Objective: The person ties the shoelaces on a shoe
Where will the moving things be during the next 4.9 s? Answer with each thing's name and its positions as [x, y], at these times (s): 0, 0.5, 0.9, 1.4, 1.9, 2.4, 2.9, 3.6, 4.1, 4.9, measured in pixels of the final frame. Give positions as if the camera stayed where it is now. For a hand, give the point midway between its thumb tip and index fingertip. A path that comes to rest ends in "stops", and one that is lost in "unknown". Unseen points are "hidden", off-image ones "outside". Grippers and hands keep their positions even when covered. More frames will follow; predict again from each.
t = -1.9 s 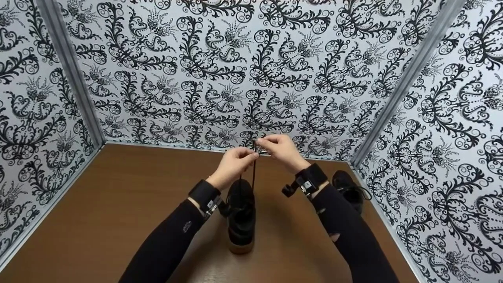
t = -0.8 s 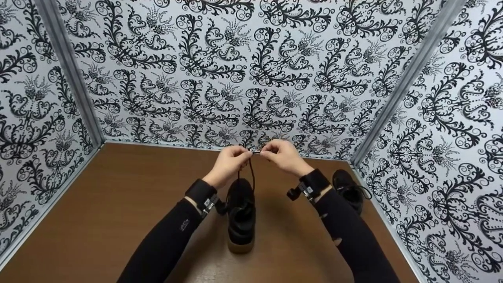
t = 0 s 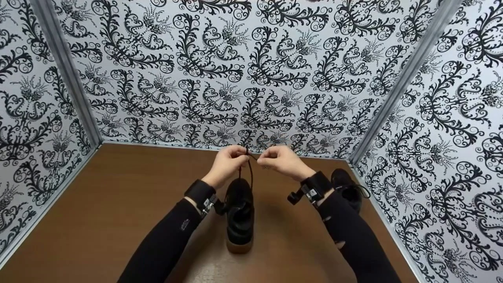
black shoelace: [248, 161] [248, 163] [246, 165] [246, 166] [247, 168] [248, 168] [248, 165] [242, 186] [242, 195] [242, 202]
left hand: [250, 158] [249, 159] [248, 160] [248, 161] [249, 161] [247, 160] [241, 159] [215, 182] [206, 199] [230, 201]
right hand: [259, 165] [256, 170] [257, 170] [254, 173] [250, 185] [251, 182] [262, 175] [283, 186] [293, 197] [259, 199]

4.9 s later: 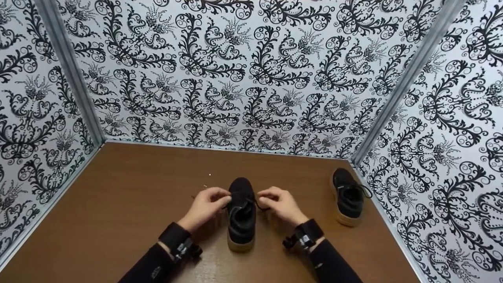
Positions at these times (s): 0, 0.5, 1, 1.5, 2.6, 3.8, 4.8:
left hand: [232, 200] [239, 205] [233, 207] [226, 211] [229, 202] stops
right hand: [261, 199] [255, 203] [265, 202] [267, 206] [266, 208] stops

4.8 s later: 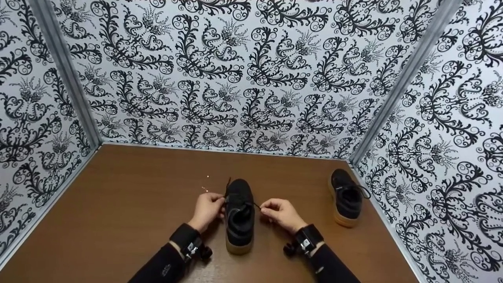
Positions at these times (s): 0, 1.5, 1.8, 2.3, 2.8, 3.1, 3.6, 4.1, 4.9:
black shoelace: [240, 204] [235, 197] stops
left hand: [227, 201] [228, 200] [228, 201] [227, 200] [226, 197] [226, 197] [225, 199] [217, 192] [220, 202]
right hand: [262, 212] [248, 189] [245, 198] [239, 205] [237, 207] [237, 206] [237, 205] [238, 204] [240, 201]

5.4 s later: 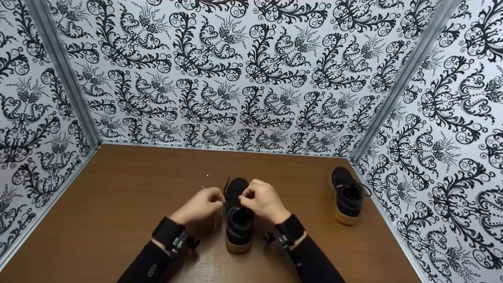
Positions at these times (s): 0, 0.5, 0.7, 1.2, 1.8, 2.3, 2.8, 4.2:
black shoelace: [233, 200] [235, 201] [234, 201] [234, 202] [233, 200] [238, 203] [242, 203] [243, 205]
left hand: [223, 207] [226, 209] [225, 208] [223, 205] [223, 200] [230, 206] [242, 212] [241, 211]

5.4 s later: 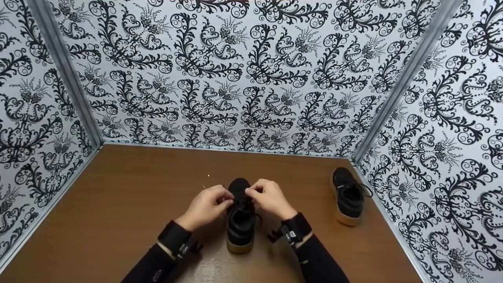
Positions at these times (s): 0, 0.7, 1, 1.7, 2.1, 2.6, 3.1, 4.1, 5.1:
left hand: [234, 203] [243, 202] [245, 204] [244, 206] [243, 210] [242, 210] [242, 209] [243, 204] [245, 201]
right hand: [248, 195] [249, 194] [250, 194] [246, 217] [253, 215] [261, 217] [265, 216] [258, 213] [258, 212]

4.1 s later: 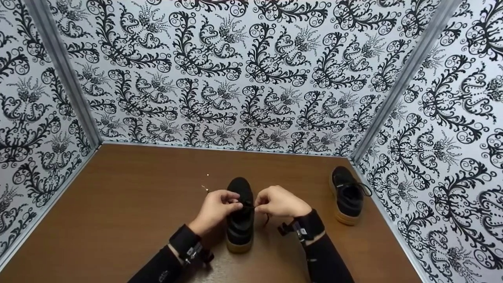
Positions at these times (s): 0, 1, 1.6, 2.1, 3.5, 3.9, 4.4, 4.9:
right hand: [257, 213] [257, 211] [257, 212] [257, 212] [259, 200] [254, 199] [251, 195] [250, 198]

